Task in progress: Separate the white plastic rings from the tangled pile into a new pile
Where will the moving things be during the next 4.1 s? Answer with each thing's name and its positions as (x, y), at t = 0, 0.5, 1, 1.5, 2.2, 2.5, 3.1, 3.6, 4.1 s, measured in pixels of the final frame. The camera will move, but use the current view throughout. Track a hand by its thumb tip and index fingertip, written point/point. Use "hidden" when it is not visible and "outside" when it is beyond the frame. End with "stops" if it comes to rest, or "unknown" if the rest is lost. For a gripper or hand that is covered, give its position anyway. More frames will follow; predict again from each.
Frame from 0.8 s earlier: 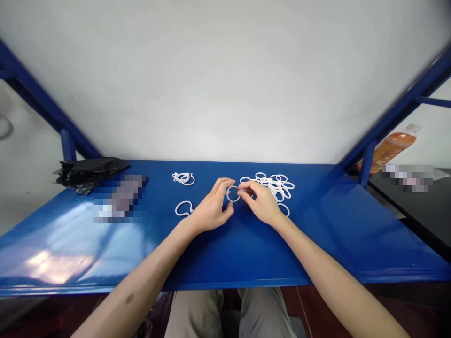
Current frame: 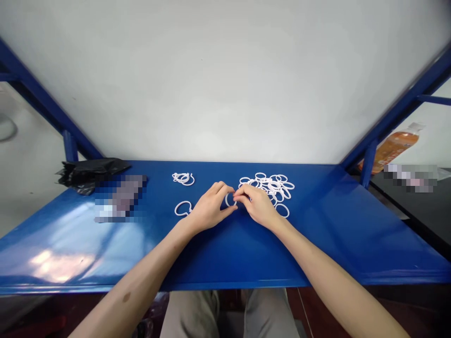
white plastic ring: (231, 199) (232, 198) (281, 177) (279, 180) hidden hidden hidden hidden hidden
white plastic ring: (184, 178) (184, 178) (180, 178) (214, 186) (218, 191) (220, 194) (231, 187) (230, 189) (266, 174)
white plastic ring: (180, 178) (180, 178) (177, 177) (212, 188) (218, 198) (216, 206) (218, 191) stops
white plastic ring: (188, 180) (188, 180) hidden hidden (218, 198) (217, 205) hidden hidden hidden
left hand: (234, 205)/(234, 196) (235, 202)/(236, 191) (201, 185)/(199, 185) (213, 189)/(216, 187) (217, 180)/(219, 181) (222, 183)/(223, 185) (227, 191)/(227, 186) (226, 198)/(226, 188) (223, 198)/(224, 195)
right hand: (236, 195)/(235, 200) (238, 192)/(234, 194) (278, 172)/(278, 175) (277, 175)/(276, 179) (238, 192)/(234, 184) (231, 200)/(226, 191) (241, 190)/(237, 188) (240, 189)/(237, 191) (272, 175)/(270, 174)

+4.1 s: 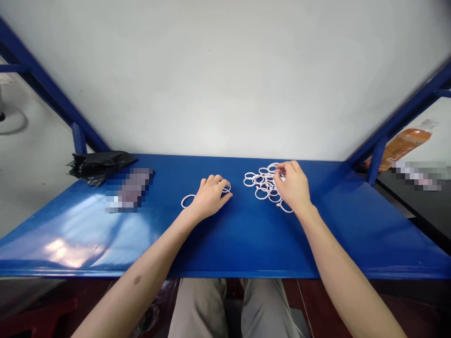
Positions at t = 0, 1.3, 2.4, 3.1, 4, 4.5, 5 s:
white plastic ring: (226, 188) (236, 196) (235, 200) (289, 183) hidden hidden hidden
white plastic ring: hidden hidden hidden (228, 190) (234, 189) (240, 192) (243, 190)
left hand: (229, 192)/(229, 189) (235, 190)/(236, 191) (237, 192)/(240, 190) (230, 193)/(228, 185) (233, 195)/(238, 176) (232, 193)/(241, 182) (234, 191)/(237, 188)
right hand: (279, 171)/(276, 170) (239, 199)/(238, 192) (241, 195)/(240, 196) (286, 181)/(286, 182) (255, 189)/(252, 187) (246, 187)/(248, 187) (247, 185)/(247, 184)

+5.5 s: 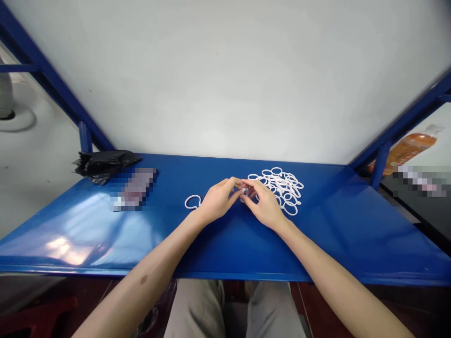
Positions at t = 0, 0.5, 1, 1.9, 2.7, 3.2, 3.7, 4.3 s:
white plastic ring: (245, 192) (242, 196) (242, 196) (274, 181) hidden hidden hidden hidden
white plastic ring: (192, 202) (192, 202) (192, 202) (216, 204) (245, 198) (243, 201) (271, 178) (286, 179)
left hand: (240, 192)/(243, 186) (247, 204)/(248, 189) (247, 205)/(248, 189) (211, 200)/(223, 194) (248, 203)/(245, 191) (247, 206)/(245, 197) (236, 195)/(236, 184) (234, 198)/(232, 187)
right hand: (243, 196)/(239, 182) (248, 192)/(245, 191) (248, 190)/(250, 197) (272, 178)/(271, 181) (245, 193)/(249, 194) (247, 193)/(248, 199) (266, 176)/(265, 178) (278, 175)/(278, 180)

